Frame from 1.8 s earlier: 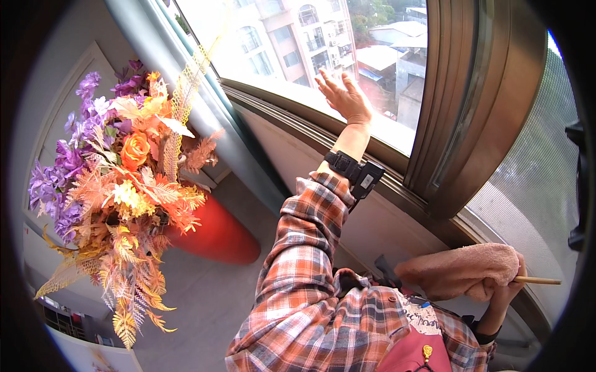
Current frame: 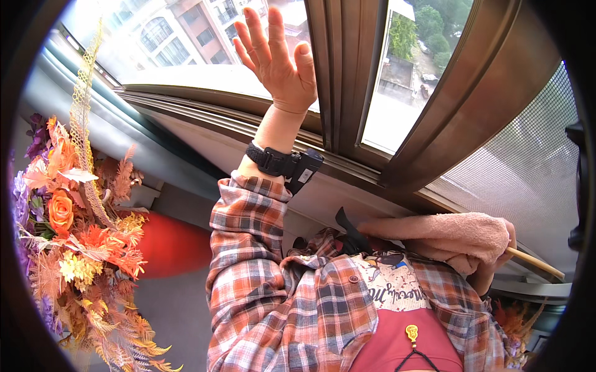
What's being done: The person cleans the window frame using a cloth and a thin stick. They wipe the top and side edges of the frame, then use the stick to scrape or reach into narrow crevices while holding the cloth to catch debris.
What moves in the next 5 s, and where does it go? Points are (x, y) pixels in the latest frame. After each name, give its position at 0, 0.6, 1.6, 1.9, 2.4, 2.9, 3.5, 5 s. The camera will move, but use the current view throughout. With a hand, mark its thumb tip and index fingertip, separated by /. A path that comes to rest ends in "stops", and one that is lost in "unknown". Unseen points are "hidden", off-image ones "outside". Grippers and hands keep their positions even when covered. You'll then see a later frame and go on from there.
pink cloth: (452, 238) (431, 211) (449, 234) (448, 228) (442, 227) (442, 228) (448, 226) (452, 219)
thin wooden stick: (533, 261) (507, 221) (520, 252) (520, 243) (502, 228) (496, 235) (506, 217) (504, 199)
left hand: (308, 50)/(278, 9) (301, 62)/(284, 26) (338, 80)/(338, 42) (317, 67)/(320, 36) (313, 125)/(300, 114) (356, 102)/(329, 83) (363, 110)/(345, 82) unknown
right hand: (483, 237)/(491, 224) (459, 206)/(471, 190) (477, 233)/(491, 217) (472, 224)/(484, 208) (457, 222)/(469, 205) (462, 231)/(473, 214) (470, 226)/(480, 208) (473, 209)/(480, 202)

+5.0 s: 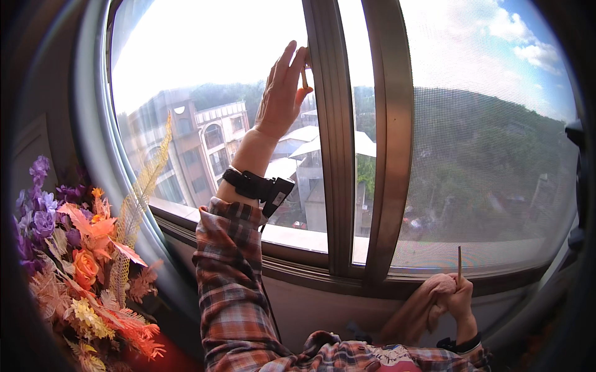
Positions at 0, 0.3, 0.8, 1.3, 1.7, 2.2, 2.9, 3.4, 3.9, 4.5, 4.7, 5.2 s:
thin wooden stick: (459, 267) (461, 266) (462, 265) (464, 269) (465, 271) (476, 286) (463, 286) (462, 285) hidden hidden hidden (464, 278)
brown-framed sliding window sash: (335, 139) (335, 139) (335, 139) (335, 139) (335, 139) (335, 139) (339, 200) (341, 157) (345, 141) stops
metal window latch: (305, 73) (305, 72) (302, 54) (302, 49) (302, 49) (302, 49) (302, 49) (302, 49) (302, 49) (307, 42) (307, 41) (311, 44)
left hand: (307, 85)/(302, 49) (310, 86)/(311, 51) (296, 39)/(298, 43) (314, 80)/(298, 75) (322, 130)/(317, 125) (318, 158)/(305, 127) (334, 225)/(324, 219) (352, 227)/(330, 215) (332, 180)/(308, 161) (299, 44)/(297, 31) (312, 59)/(304, 42) (303, 32)/(304, 31)

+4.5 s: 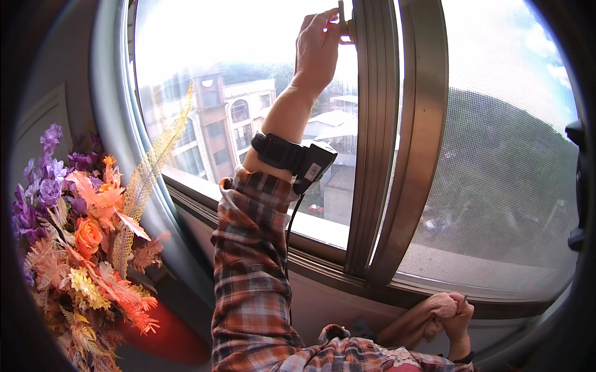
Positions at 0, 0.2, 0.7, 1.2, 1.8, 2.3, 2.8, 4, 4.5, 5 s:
thin wooden stick: hidden hidden (467, 300) (464, 308) (460, 317) (465, 318) (468, 316) (461, 304) (462, 304) (468, 311)
brown-framed sliding window sash: (375, 139) (375, 139) (375, 139) (374, 144) (359, 163) hidden hidden (335, 151) stops
metal window latch: (346, 26) (345, 26) (350, 29) (343, 32) hidden hidden hidden (298, 36) (298, 50) hidden
left hand: (337, 28)/(335, 14) (349, 45)/(342, 26) (342, 15)/(342, 14) (334, 7)/(334, 16) (311, 2)/(312, 14) unknown

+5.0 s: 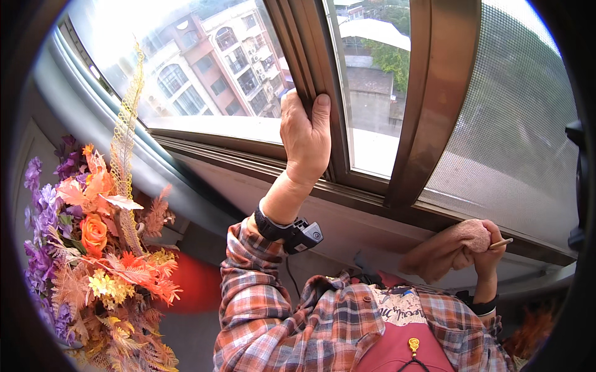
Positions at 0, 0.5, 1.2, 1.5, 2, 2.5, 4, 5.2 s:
pink cloth: (450, 247) (449, 250) (451, 247) (447, 249) (400, 225) (401, 224) (420, 238) (406, 238)
thin wooden stick: (499, 244) (498, 253) (484, 258) (485, 243) (437, 246) (429, 236) (459, 252) (443, 231)
left hand: (323, 95)/(313, 97) (304, 81)/(293, 49) (275, 73)/(267, 48) (277, 84)/(270, 58) (315, 165)/(317, 151) (332, 167)/(325, 160) (324, 111)/(306, 78) (358, 137)/(358, 106)
right hand: (468, 237)/(481, 222) (470, 240)/(483, 225) (471, 243)/(479, 227) (464, 244)/(478, 220) (420, 216)/(440, 191) (418, 214)/(440, 195) (447, 230)/(466, 217) (428, 230)/(435, 217)

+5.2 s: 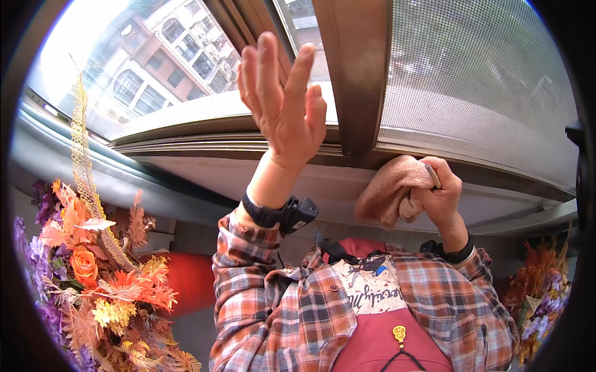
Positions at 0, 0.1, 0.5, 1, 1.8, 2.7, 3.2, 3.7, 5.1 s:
pink cloth: (393, 191) (390, 192) (403, 196) (408, 201) (402, 202) (402, 200) (400, 200) (363, 205) (158, 153)
thin wooden stick: (433, 177) (432, 180) (450, 191) (445, 192) (443, 181) (441, 180) (445, 173) (372, 180) (370, 186)
brown-framed sliding window sash: (261, 33) (261, 33) (271, 55) (209, 54) (136, 90) (139, 83) (183, 85) (271, 76) (271, 76)
left hand: (311, 86)/(301, 49) (317, 72)/(317, 35) (309, 63)/(323, 33) (242, 74)/(243, 43) (147, 99)/(131, 103) (150, 97)/(143, 93) (214, 88)/(180, 82) (272, 163)/(264, 133) (162, 139)/(156, 137)
right hand: (415, 178)/(421, 162) (416, 179)/(421, 165) (432, 184)/(436, 170) (429, 192)/(433, 180) (428, 190)/(431, 178) (426, 188)/(430, 176) (428, 182)/(431, 174) (375, 192)/(371, 178) (360, 211)/(362, 206)

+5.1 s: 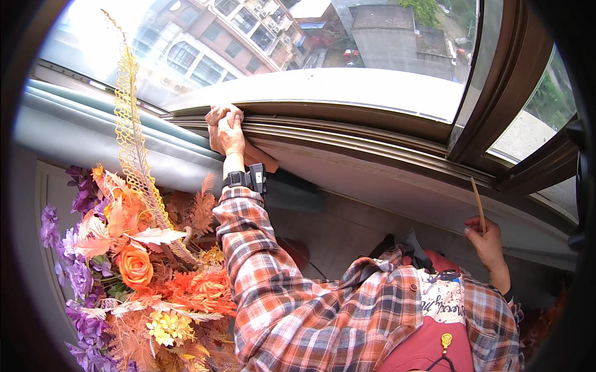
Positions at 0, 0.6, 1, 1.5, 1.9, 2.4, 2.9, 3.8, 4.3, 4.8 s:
pink cloth: (233, 130) (270, 142) (366, 142) (318, 202) (259, 149) (279, 132) (385, 150) (359, 178) (392, 164) (395, 169)
thin wooden stick: (479, 206) (469, 202) (462, 193) (478, 202) (464, 205) (466, 215) (450, 202) (449, 183) (483, 191) (487, 187)
left hand: (238, 115)/(230, 112) (288, 115)/(287, 109) (416, 143)/(416, 136) (287, 177)/(290, 167) (238, 124)/(230, 121) (292, 125)/(288, 118) (385, 155)/(385, 149) (337, 158)/(340, 144) (381, 153)/(375, 142) (398, 153)/(397, 145)
right hand: (466, 231)/(467, 225) (459, 228)/(460, 222) (457, 221)/(456, 215) (470, 228)/(469, 222) (472, 224)/(465, 226) (475, 231)/(471, 231) (468, 219)/(465, 216) (462, 196)/(452, 177) (484, 201)/(469, 179) (462, 190)/(459, 180)

